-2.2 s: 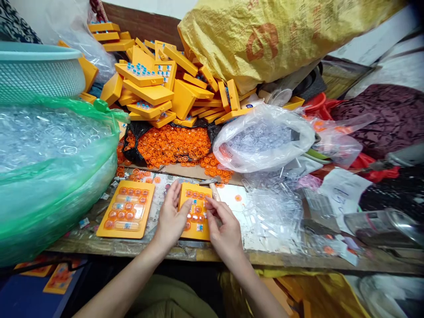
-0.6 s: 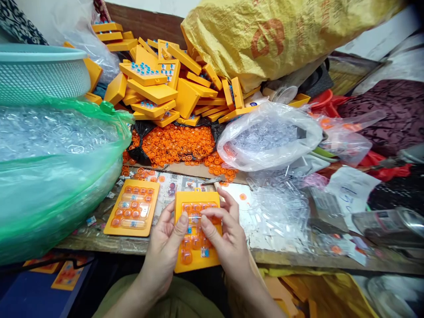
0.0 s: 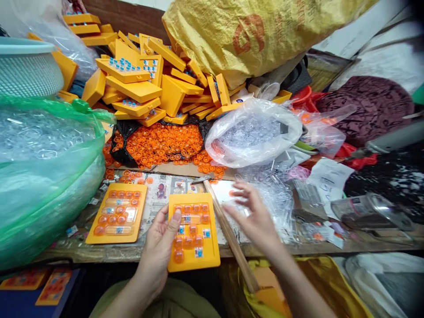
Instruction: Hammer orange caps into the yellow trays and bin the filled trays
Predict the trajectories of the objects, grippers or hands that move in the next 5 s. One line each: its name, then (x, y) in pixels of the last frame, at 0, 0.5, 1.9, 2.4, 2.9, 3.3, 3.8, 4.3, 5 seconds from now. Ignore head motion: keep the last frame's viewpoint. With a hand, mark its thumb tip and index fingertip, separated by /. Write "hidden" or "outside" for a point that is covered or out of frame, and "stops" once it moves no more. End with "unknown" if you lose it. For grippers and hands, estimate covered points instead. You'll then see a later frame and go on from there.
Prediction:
yellow tray with orange caps: (193, 231) (188, 219) (182, 210) (181, 207) (182, 208) (181, 211) (180, 213) (184, 215) (183, 221)
left hand: (183, 210)/(178, 201) (182, 219)/(178, 198) (193, 233)/(166, 193) (193, 227)/(160, 195) (190, 222)/(167, 192) (187, 226)/(169, 192) (185, 226)/(170, 194) (192, 232)/(166, 197) (184, 237)/(160, 204)
right hand: (227, 203)/(231, 191) (234, 184)/(227, 177) (211, 231)/(193, 227) (195, 222)/(209, 219) (236, 139)/(234, 137) (240, 134)/(235, 126) (215, 221)/(206, 223) (205, 223)/(209, 217) (191, 221)/(192, 204)

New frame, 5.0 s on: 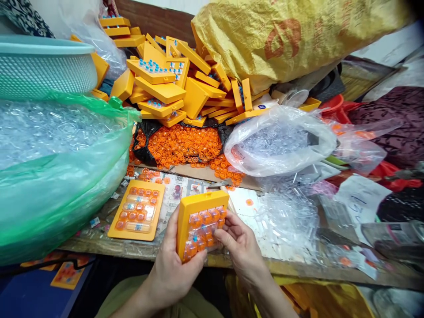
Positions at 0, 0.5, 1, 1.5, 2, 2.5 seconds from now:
yellow tray with orange caps: (203, 226) (194, 245) (190, 236) (195, 221) (194, 223) (192, 229)
left hand: (205, 244)/(178, 206) (201, 259)/(178, 207) (190, 251)/(174, 206) (191, 245)/(176, 205) (181, 229)/(176, 204) (174, 230)/(170, 206)
right hand: (212, 227)/(211, 209) (79, 113)/(96, 130) (101, 131)/(83, 130) (194, 233)/(184, 235) (199, 232)/(187, 233) (186, 230)/(202, 198)

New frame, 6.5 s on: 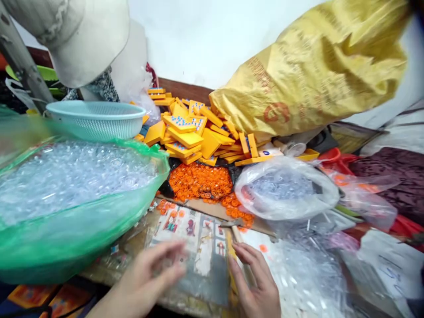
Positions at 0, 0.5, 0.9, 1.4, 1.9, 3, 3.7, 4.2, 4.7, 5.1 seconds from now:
yellow tray with blue squares: (179, 123) (179, 123) (184, 123) (207, 140) (217, 259) (215, 259) (221, 261) (214, 261) (209, 260) (209, 260)
wooden-handled hammer: (238, 240) (244, 246) (248, 250) (252, 254) (240, 255) (253, 263) (256, 293) (235, 239) (223, 228) (237, 258)
left hand: (175, 266)/(177, 243) (199, 145)/(192, 132) (192, 140)/(196, 130) (206, 141)/(200, 135) (207, 217)/(207, 212) (184, 231)/(193, 224) (225, 243)/(228, 226) (200, 264)/(201, 250) (183, 237)/(188, 238) (196, 235)/(203, 218)

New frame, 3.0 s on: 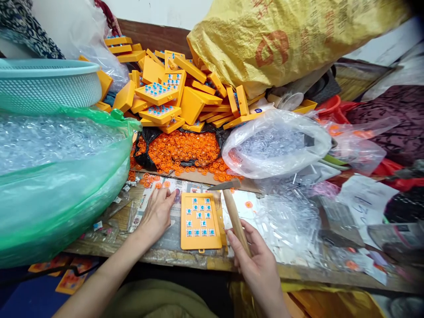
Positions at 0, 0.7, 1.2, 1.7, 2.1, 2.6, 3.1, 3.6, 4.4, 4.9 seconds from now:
wooden-handled hammer: (235, 219) (236, 243) (220, 201) (207, 192) (219, 217) (225, 219) (226, 224) (225, 222) (227, 225) (217, 224)
orange cap: hidden hidden hidden hidden hidden (166, 184) (175, 191) (182, 196) (194, 204) (191, 205)
left hand: (170, 201)/(180, 193) (210, 206)/(213, 190) (184, 227)/(186, 215) (169, 206)/(174, 206) (180, 202)/(186, 186) (169, 190)/(172, 181) (171, 191)/(176, 191) (188, 204)/(195, 185) (192, 206)/(197, 203) (190, 205)/(196, 185)
right hand: (228, 234)/(231, 222) (218, 259)/(231, 249) (211, 206)/(214, 194) (207, 206)/(205, 190) (225, 238)/(222, 213) (223, 238)/(224, 218) (222, 242)/(227, 221) (227, 242)/(226, 219) (229, 242)/(229, 222) (223, 247)/(220, 224)

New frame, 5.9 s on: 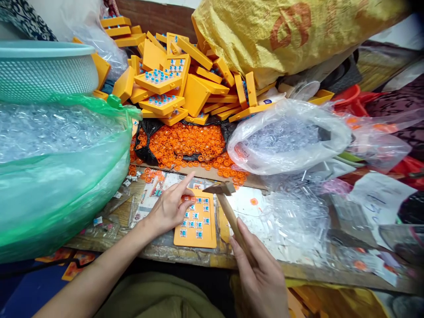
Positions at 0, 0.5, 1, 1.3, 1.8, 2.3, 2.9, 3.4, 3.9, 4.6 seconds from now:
wooden-handled hammer: (233, 220) (220, 216) (237, 218) (237, 217) (236, 222) (221, 218) (238, 223) (243, 223) (237, 222) (246, 226)
orange cap: hidden hidden hidden (199, 167) (201, 200) stops
left hand: (191, 199)/(194, 172) (190, 200)/(195, 170) (192, 170)/(196, 168) (195, 168)/(199, 169) (199, 200)/(206, 182) (197, 202)/(202, 179) (188, 175)/(193, 176) (205, 202)/(210, 180) (205, 194)/(208, 175) (207, 182)/(213, 174)
right hand: (234, 244)/(233, 219) (233, 243)/(225, 217) (234, 234)/(238, 215) (234, 233)/(239, 214) (238, 242)/(238, 219) (235, 246)/(229, 221) (237, 241)/(240, 221) (245, 247)/(244, 221) (243, 248)/(243, 225) (242, 247)/(248, 228)

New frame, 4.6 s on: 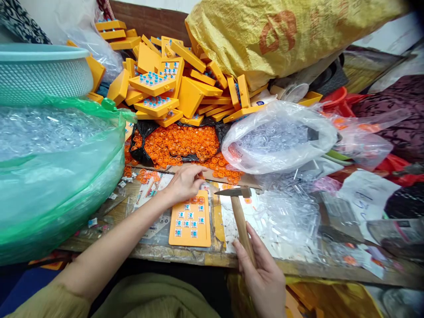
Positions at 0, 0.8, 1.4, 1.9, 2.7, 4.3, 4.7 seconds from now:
wooden-handled hammer: (240, 224) (227, 230) (246, 228) (260, 231) (236, 232) (245, 229) (229, 235)
orange cap: (201, 176) (202, 208) (220, 215) (214, 212) (205, 207) (202, 206) hidden
left hand: (202, 182)/(208, 175) (201, 208)/(205, 191) (213, 218)/(216, 211) (221, 227)/(224, 232) (201, 208)/(208, 194) (199, 187)/(207, 179) (189, 216)/(196, 199)
right hand: (236, 245)/(243, 226) (237, 260)/(232, 233) (240, 247)/(248, 230) (249, 241)/(264, 226) (238, 258)/(239, 234) (242, 252)/(246, 232) (235, 263)/(231, 238)

